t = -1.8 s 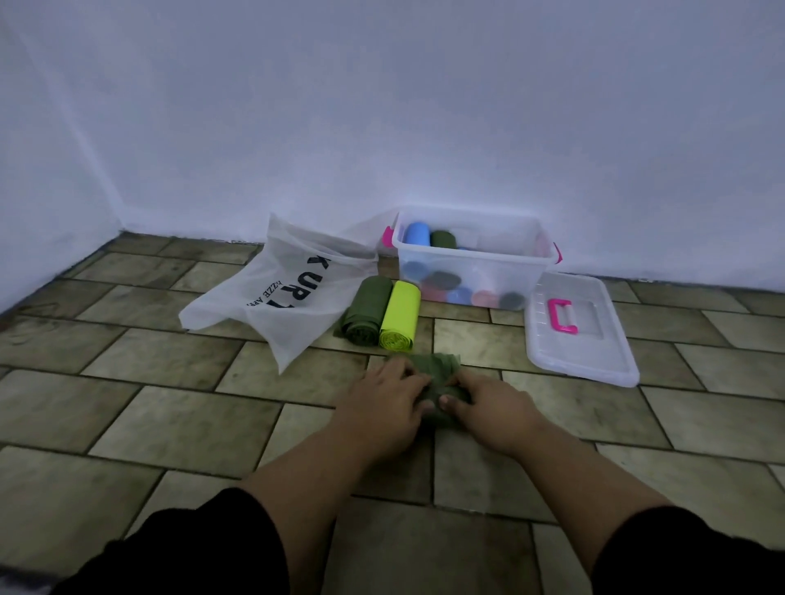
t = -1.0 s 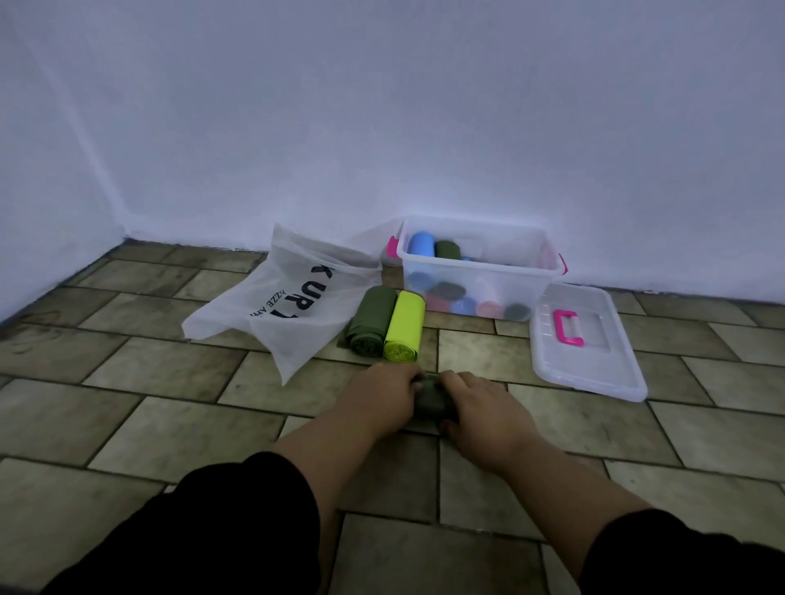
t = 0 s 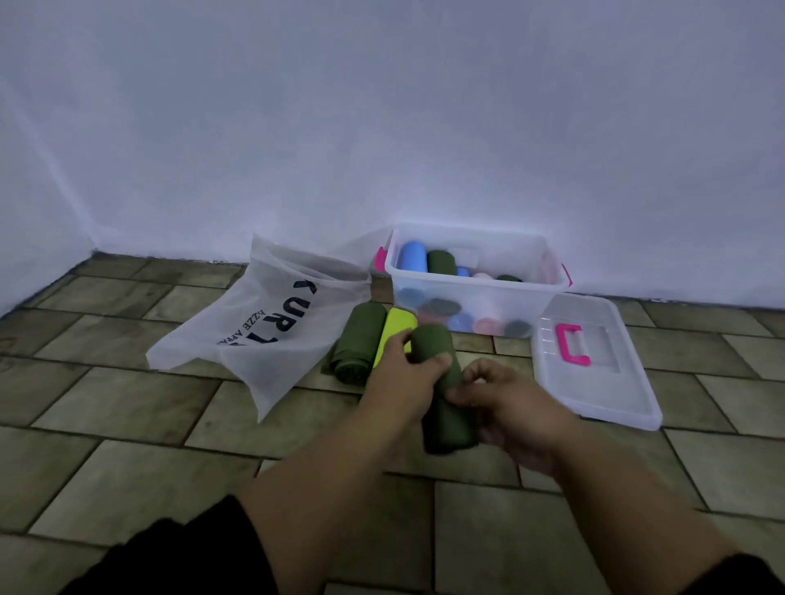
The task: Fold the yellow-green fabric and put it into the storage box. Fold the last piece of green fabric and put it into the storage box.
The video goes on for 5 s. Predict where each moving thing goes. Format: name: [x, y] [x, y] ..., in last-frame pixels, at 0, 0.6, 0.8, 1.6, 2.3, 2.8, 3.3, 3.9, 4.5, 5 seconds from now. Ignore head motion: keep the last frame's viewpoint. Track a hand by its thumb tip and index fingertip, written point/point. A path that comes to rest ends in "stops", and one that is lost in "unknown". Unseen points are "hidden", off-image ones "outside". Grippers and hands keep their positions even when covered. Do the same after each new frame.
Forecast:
dark green fabric roll: [442, 388] [464, 267] stops
yellow-green fabric roll: [395, 334] [395, 334] [395, 334] [404, 342] [441, 383] [443, 416] [525, 241] [494, 270] [487, 271] [494, 271]
dark green fabric roll: [357, 342] [357, 342] [357, 342] [369, 330] [374, 344] stops
left hand: [444, 351]/[417, 325] [429, 269]/[387, 241] [429, 268]/[388, 240] [370, 368]/[374, 324] [448, 376]/[466, 401] [460, 369]/[461, 384] [432, 258]/[398, 226] [435, 271]/[396, 241] [435, 270]/[398, 241] [427, 265]/[391, 230]
right hand: [442, 404]/[462, 387] [468, 270]/[475, 274] [464, 281]/[479, 268] [405, 367]/[399, 337] [450, 412]/[463, 365] [435, 406]/[445, 383] [521, 232]/[527, 232] [490, 277]/[506, 278] [483, 280]/[497, 283] [495, 257]/[507, 256]

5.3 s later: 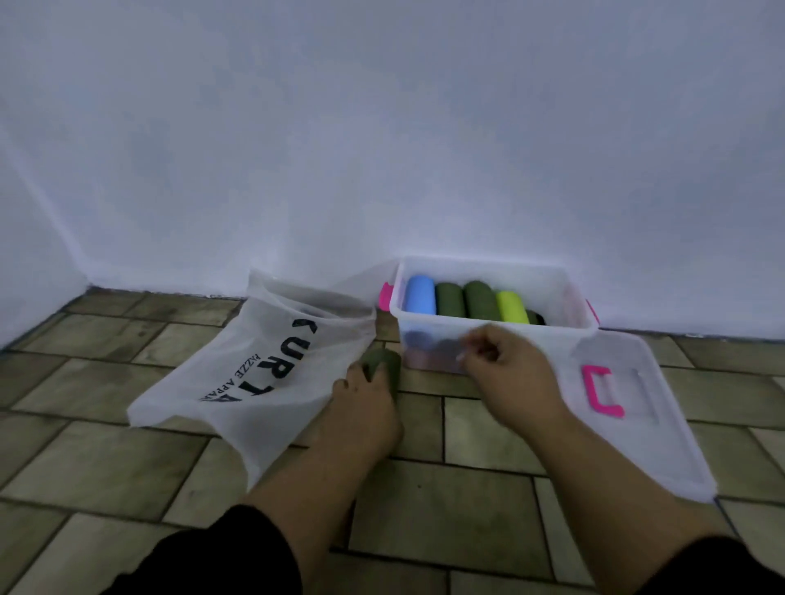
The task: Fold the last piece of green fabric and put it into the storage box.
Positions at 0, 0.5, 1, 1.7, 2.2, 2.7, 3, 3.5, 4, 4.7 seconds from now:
dark green fabric roll: [380, 374] [457, 473] [458, 427] [426, 437] [428, 442] [431, 450] [432, 450] [437, 446] [450, 449] [436, 462]
left hand: [398, 413]/[388, 367] [463, 502]/[434, 430] [398, 348]/[414, 351] [384, 384]/[393, 382] [413, 400]/[410, 397] [430, 416]/[408, 396] [419, 398]/[402, 371] [434, 453]/[441, 443] [443, 459]/[440, 424] [433, 431]/[387, 412]
right hand: [463, 354]/[458, 350] [451, 483]/[465, 477] [455, 428]/[459, 403] [441, 484]/[423, 436] [393, 476]/[430, 427] [400, 490]/[430, 456] [410, 483]/[435, 460] [426, 475]/[445, 439] [452, 462]/[434, 417] [445, 457]/[454, 457]

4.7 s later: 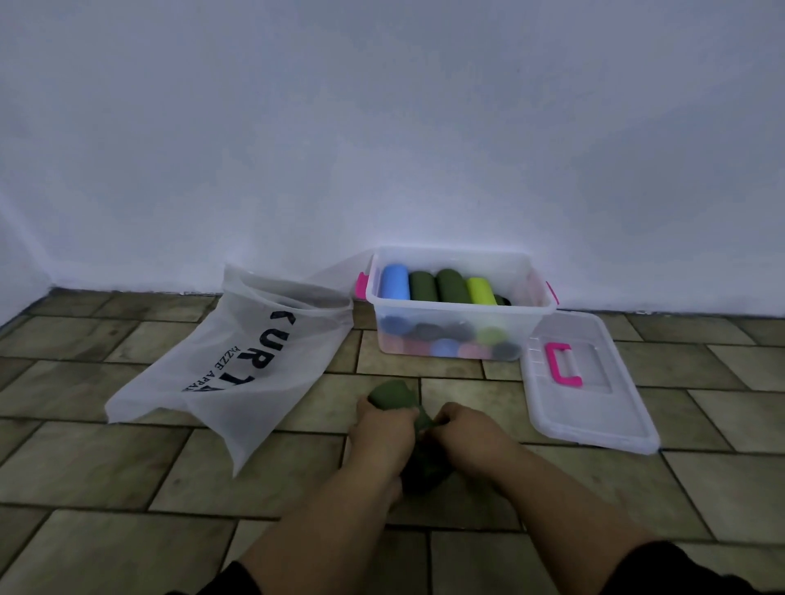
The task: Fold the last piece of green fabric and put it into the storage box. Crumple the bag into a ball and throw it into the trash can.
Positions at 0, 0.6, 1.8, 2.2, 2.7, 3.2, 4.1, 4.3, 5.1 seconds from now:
dark green fabric roll: [413, 433] [440, 420] [497, 290] [498, 288] [498, 285] [499, 283] [506, 289] stops
white KURTA bag: [242, 359] [242, 359] [242, 359] [242, 359] [242, 359] [242, 359] [355, 479] [456, 488] [545, 514]
left hand: [410, 408]/[366, 394] [438, 383]/[417, 353] [430, 291]/[391, 260] [432, 287]/[433, 267] [441, 293]/[431, 305] [434, 289]/[439, 285] outside/[384, 522] [331, 487]/[262, 442] outside
right hand: [422, 430]/[430, 430] [443, 419]/[446, 404] [498, 293]/[498, 296] [468, 288]/[463, 290] [446, 291]/[459, 288] [451, 296]/[478, 304] [447, 472]/[505, 414] [564, 523]/[571, 527] [547, 478]/[578, 404]

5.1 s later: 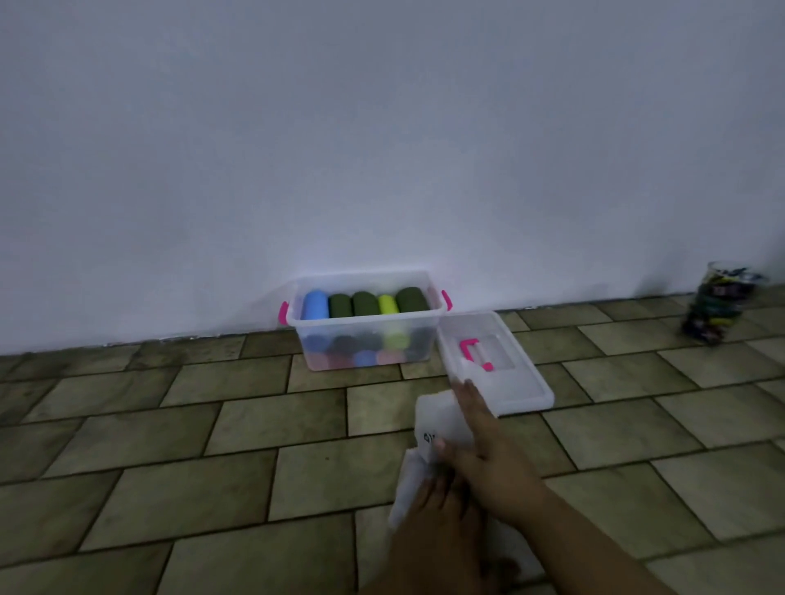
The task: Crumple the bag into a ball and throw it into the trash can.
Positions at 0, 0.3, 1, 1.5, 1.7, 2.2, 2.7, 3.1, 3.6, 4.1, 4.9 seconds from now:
white KURTA bag: [442, 472] [443, 486] [750, 477] outside outside outside outside outside outside outside hidden
left hand: [505, 583]/[487, 541] [394, 477]/[393, 450] [663, 512]/[622, 455] [692, 542]/[650, 487] outside outside outside outside outside outside outside
right hand: [436, 440]/[453, 378] [428, 545]/[429, 453] [701, 496]/[727, 450] outside outside outside outside outside outside outside outside

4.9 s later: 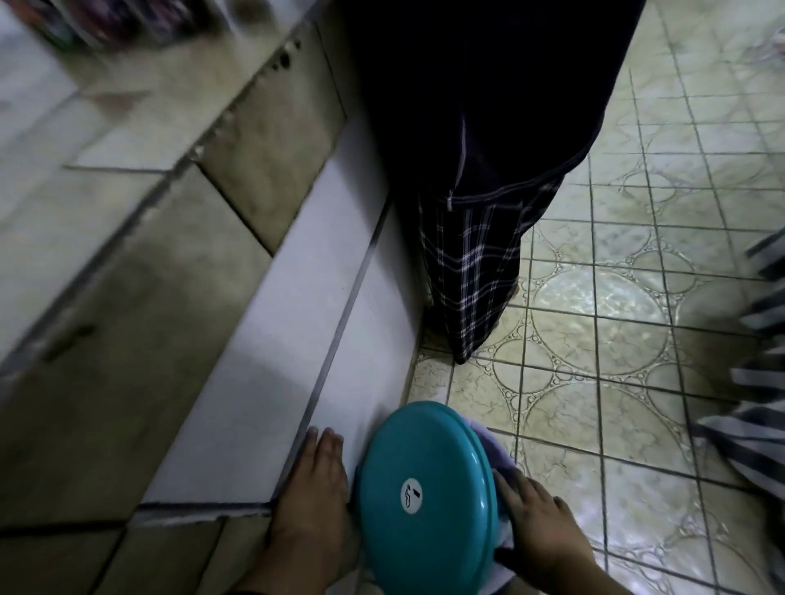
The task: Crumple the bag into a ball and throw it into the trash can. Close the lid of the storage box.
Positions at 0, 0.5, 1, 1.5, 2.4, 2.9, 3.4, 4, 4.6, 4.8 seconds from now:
left hand: [353, 497]/[356, 446] [37, 437]/[127, 314] unknown
right hand: [492, 544]/[490, 462] [276, 310]/[280, 297] unknown

